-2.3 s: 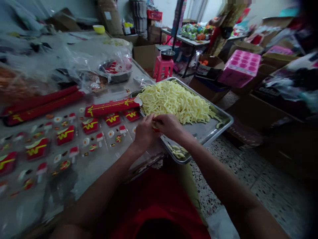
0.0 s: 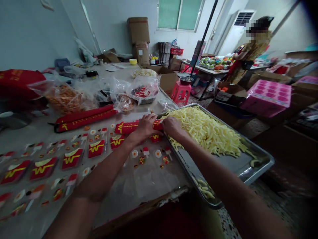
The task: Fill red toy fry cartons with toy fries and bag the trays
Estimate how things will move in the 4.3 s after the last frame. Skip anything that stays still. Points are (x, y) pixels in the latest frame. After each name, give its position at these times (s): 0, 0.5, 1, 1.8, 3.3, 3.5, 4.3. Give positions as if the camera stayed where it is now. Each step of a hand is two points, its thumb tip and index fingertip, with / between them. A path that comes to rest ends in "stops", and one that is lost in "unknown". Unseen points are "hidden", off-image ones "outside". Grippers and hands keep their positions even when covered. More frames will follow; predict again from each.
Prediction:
red toy fry carton: hidden (172, 116) (178, 131) (166, 124) (183, 151) (187, 158) (202, 146)
right hand: (164, 124)/(164, 126) (174, 121)/(173, 120) (183, 134)/(183, 137) (216, 158)/(207, 153) (209, 178)/(208, 182) (212, 180)/(209, 179) (204, 141)/(202, 143)

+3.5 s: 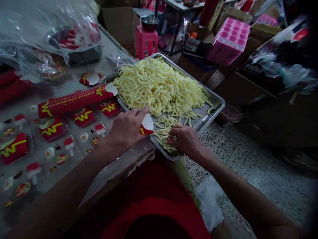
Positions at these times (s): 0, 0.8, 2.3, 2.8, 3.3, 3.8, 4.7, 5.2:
red toy fry carton: (146, 125) (158, 108) (150, 114) (155, 123) (157, 109) (149, 114) (134, 127) (129, 132)
left hand: (145, 133)/(148, 107) (170, 116)/(160, 90) (163, 128)/(157, 96) (161, 137)/(160, 107) (166, 120)/(161, 95) (162, 127)/(152, 99) (143, 142)/(137, 112) (136, 134)/(125, 116)
right hand: (173, 137)/(170, 137) (158, 102)/(155, 104) (182, 125)/(177, 125) (190, 118)/(186, 118) (166, 115)/(160, 118) (164, 118)/(162, 115) (159, 135)/(156, 133) (130, 129)/(127, 131)

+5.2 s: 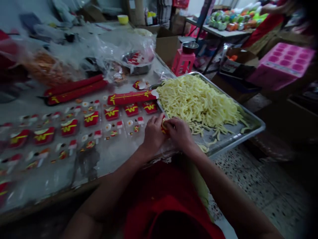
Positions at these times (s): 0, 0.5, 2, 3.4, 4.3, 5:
red toy fry carton: (164, 126) (67, 153) hidden hidden hidden hidden
red toy fry carton: hidden hidden (150, 93) (167, 105) (181, 120) (198, 108)
left hand: (168, 130)/(165, 114) (100, 144)/(78, 133) (92, 124)/(92, 115) (167, 114)/(166, 92) (177, 126)/(186, 108) (198, 113)/(206, 96)
right hand: (167, 124)/(163, 125) (86, 148)/(83, 144) (147, 94)/(148, 97) (202, 130)/(197, 124) (203, 133)/(201, 132) (204, 104)/(200, 102)

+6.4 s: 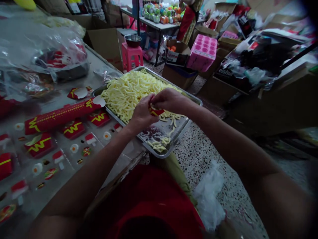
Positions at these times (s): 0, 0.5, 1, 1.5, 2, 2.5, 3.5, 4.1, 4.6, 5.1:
red toy fry carton: (156, 109) (162, 103) (158, 104) (153, 115) (159, 124) (123, 142) outside hidden outside hidden
left hand: (156, 116)/(157, 97) (164, 110)/(161, 91) (161, 114)/(156, 95) (154, 125)/(155, 104) (157, 132)/(161, 113) (137, 139)/(126, 119) (87, 168)/(59, 153) outside outside outside
right hand: (155, 106)/(152, 108) (161, 100)/(157, 95) (175, 110)/(176, 111) (175, 121)/(175, 121) (168, 120)/(166, 120) (132, 128)/(132, 128) (70, 167)/(66, 173) outside outside (76, 110)/(81, 111)

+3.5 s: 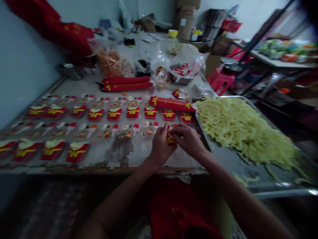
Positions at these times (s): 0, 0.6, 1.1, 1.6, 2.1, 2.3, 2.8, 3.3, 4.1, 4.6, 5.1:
red toy fry carton: (170, 136) (90, 151) (97, 153) (89, 141) hidden hidden hidden hidden hidden hidden hidden
red toy fry carton: hidden hidden hidden (192, 104) (192, 101) (200, 102) (210, 123) (229, 130) (225, 138) (229, 143) (252, 160)
left hand: (174, 143)/(170, 122) (117, 152)/(102, 134) (106, 160)/(101, 142) (134, 133)/(139, 122) (196, 109)/(196, 102) (202, 109)/(199, 101) (210, 131)/(220, 110) (233, 142)/(237, 118) (228, 149)/(234, 129) (232, 154)/(238, 134) (250, 169)/(255, 147)
right hand: (175, 135)/(170, 136) (110, 147)/(103, 150) (107, 148)/(102, 151) (190, 103)/(188, 105) (196, 101)/(194, 103) (205, 103)/(202, 104) (236, 135)/(232, 138) (254, 159)/(252, 154) (261, 165)/(259, 159) (261, 166)/(263, 171) (274, 159)/(270, 166)

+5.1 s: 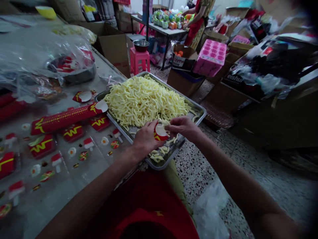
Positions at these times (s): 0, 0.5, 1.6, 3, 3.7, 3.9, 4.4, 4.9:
red toy fry carton: (160, 132) (160, 126) (149, 115) hidden (140, 129) (139, 132) (138, 131) (134, 134)
left hand: (162, 140)/(158, 120) (162, 134)/(160, 114) (154, 125)/(150, 102) (153, 126)/(150, 113) (146, 139)/(141, 116) (144, 141)/(142, 119) (143, 141)/(140, 119) (141, 139)/(134, 123)
right hand: (164, 127)/(168, 131) (163, 126)/(160, 129) (167, 130)/(165, 130) (148, 118)/(144, 113) (157, 129)/(158, 127) (160, 129)/(158, 127) (160, 131)/(157, 129) (133, 129)/(132, 128)

